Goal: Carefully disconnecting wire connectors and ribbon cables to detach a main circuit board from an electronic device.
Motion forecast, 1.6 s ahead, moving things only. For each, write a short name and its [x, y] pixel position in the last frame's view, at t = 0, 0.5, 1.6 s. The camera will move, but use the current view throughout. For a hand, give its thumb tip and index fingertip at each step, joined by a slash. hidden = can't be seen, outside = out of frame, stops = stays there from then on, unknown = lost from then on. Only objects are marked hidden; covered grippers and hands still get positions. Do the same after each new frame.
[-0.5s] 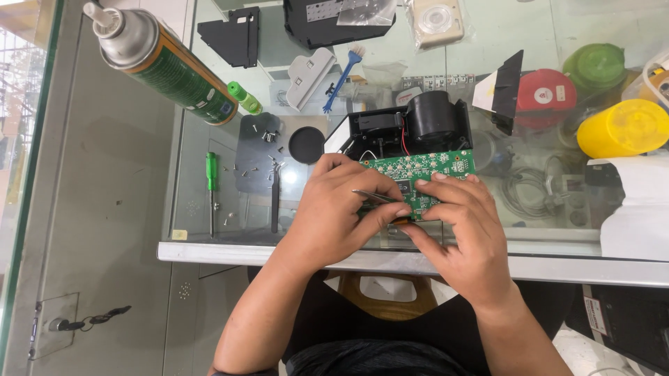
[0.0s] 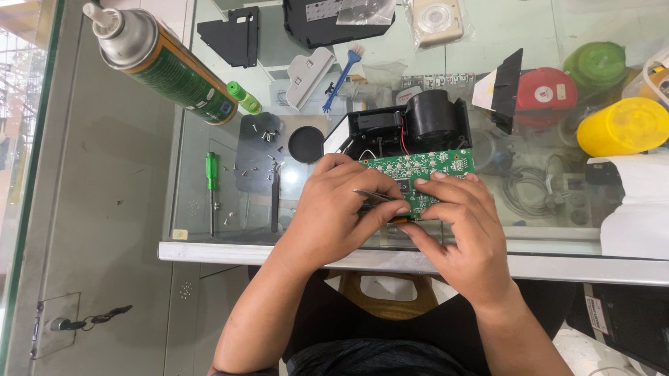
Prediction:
thin metal tweezers: [374, 195] [388, 195] [352, 204]
left hand: [407, 203]/[395, 197] [415, 204]/[395, 194] [382, 210]/[375, 207]
right hand: [402, 223]/[423, 217] [401, 222]/[422, 217] [402, 222]/[408, 212]

